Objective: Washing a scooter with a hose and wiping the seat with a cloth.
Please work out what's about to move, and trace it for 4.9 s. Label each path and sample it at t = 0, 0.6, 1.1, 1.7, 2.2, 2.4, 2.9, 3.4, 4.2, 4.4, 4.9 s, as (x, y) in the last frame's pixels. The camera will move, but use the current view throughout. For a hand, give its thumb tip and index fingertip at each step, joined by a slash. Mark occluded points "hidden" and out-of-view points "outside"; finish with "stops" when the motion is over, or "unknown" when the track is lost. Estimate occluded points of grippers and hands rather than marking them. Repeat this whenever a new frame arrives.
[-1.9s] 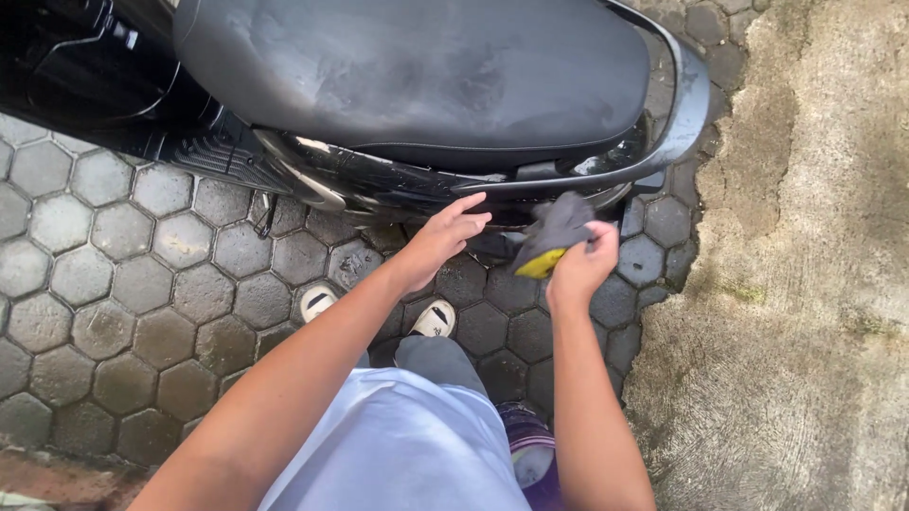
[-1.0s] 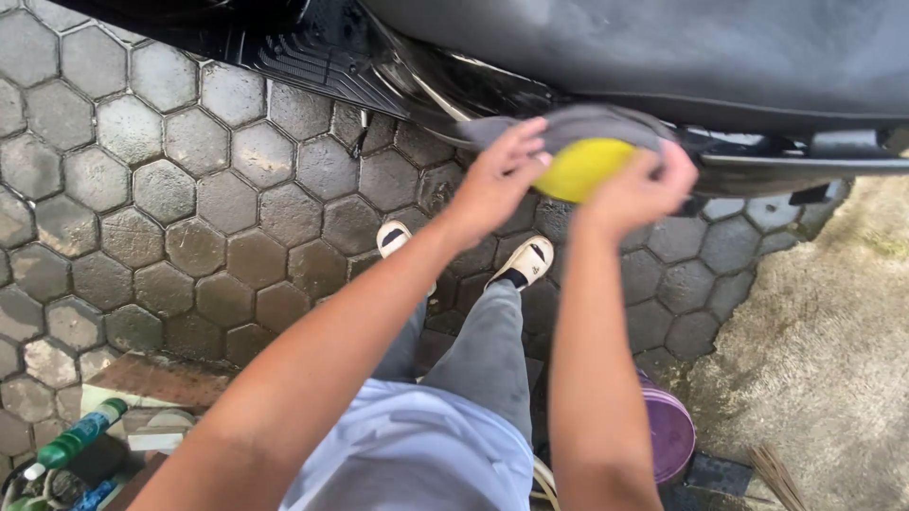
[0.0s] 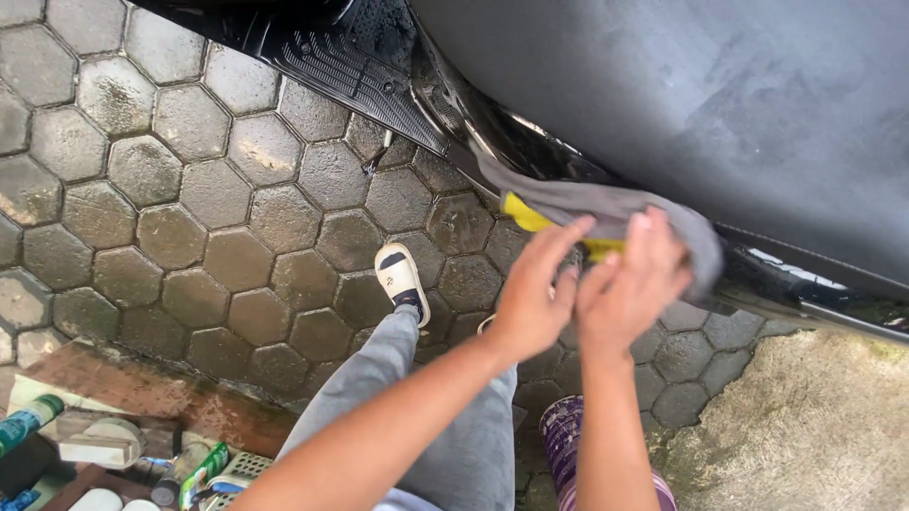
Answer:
gray and yellow cloth: (608, 220) (544, 155) (568, 208) (499, 144) (559, 190) (535, 155) (751, 285) (820, 379) (889, 352) (868, 369) outside
left hand: (570, 272)/(577, 220) (542, 158)/(498, 105) (570, 247)/(521, 190) (507, 164)/(471, 117) (542, 209)/(498, 156) (540, 174)/(507, 116) (726, 335)/(770, 307) outside outside outside outside
right hand: (614, 255)/(643, 219) (515, 202)/(556, 158) (588, 251)/(628, 233) (493, 223)/(517, 172) (542, 238)/(571, 187) (509, 204)/(555, 161) (697, 281)/(776, 291) (810, 386)/(853, 390) (842, 356)/(889, 329) (849, 359)/(908, 342) outside

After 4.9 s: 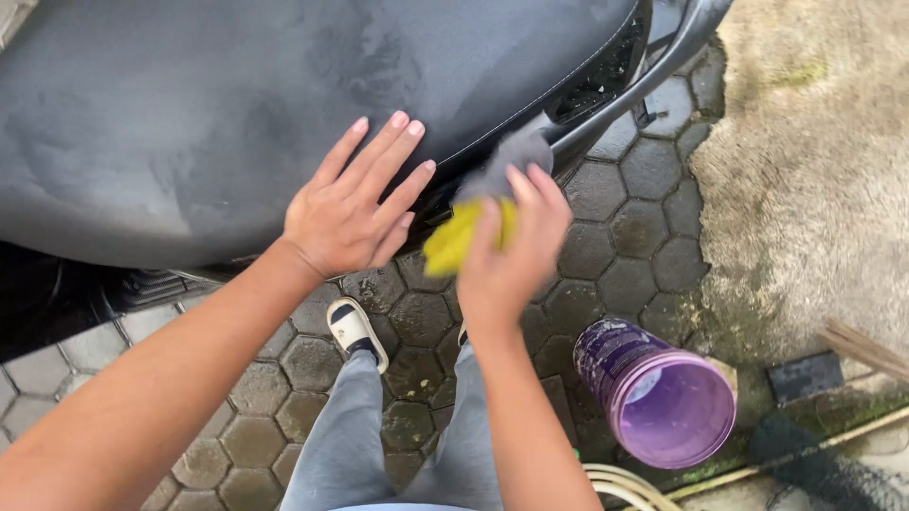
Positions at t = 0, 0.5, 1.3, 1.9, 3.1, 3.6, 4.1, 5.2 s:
gray and yellow cloth: (486, 203) (487, 175) (481, 208) (453, 323) outside outside outside outside
left hand: (409, 217)/(432, 160) (399, 220)/(411, 175) (386, 218)/(397, 175) (431, 289)/(428, 243) outside outside outside outside
right hand: (501, 208)/(524, 182) (413, 215)/(431, 186) (399, 217)/(430, 190) (477, 326)/(509, 310) outside outside outside outside

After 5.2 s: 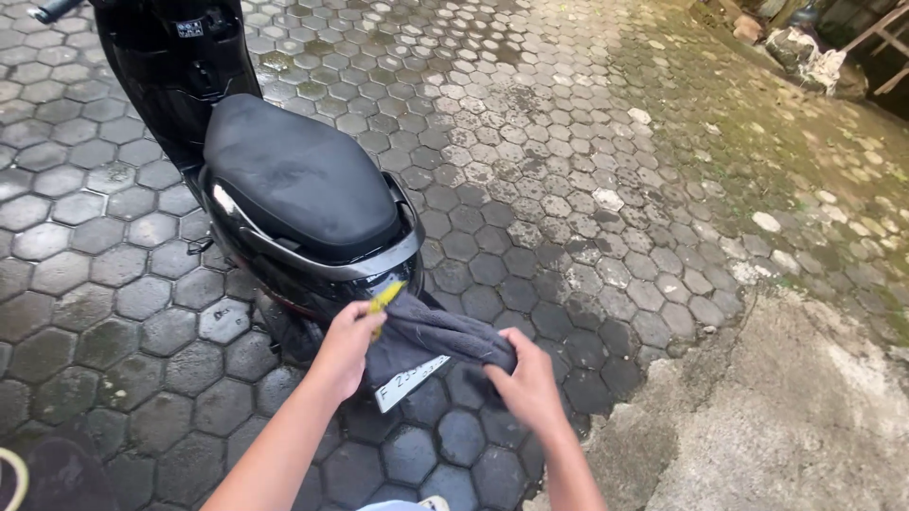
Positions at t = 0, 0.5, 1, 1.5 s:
gray and yellow cloth: (433, 335) (461, 382) (397, 409) (412, 425)
left hand: (384, 316)/(386, 309) (454, 421)/(458, 351) (390, 391)/(401, 370) (362, 359)/(392, 350)
right hand: (484, 366)/(488, 343) (463, 400)/(477, 373) (392, 447)/(411, 378) (425, 411)/(402, 433)

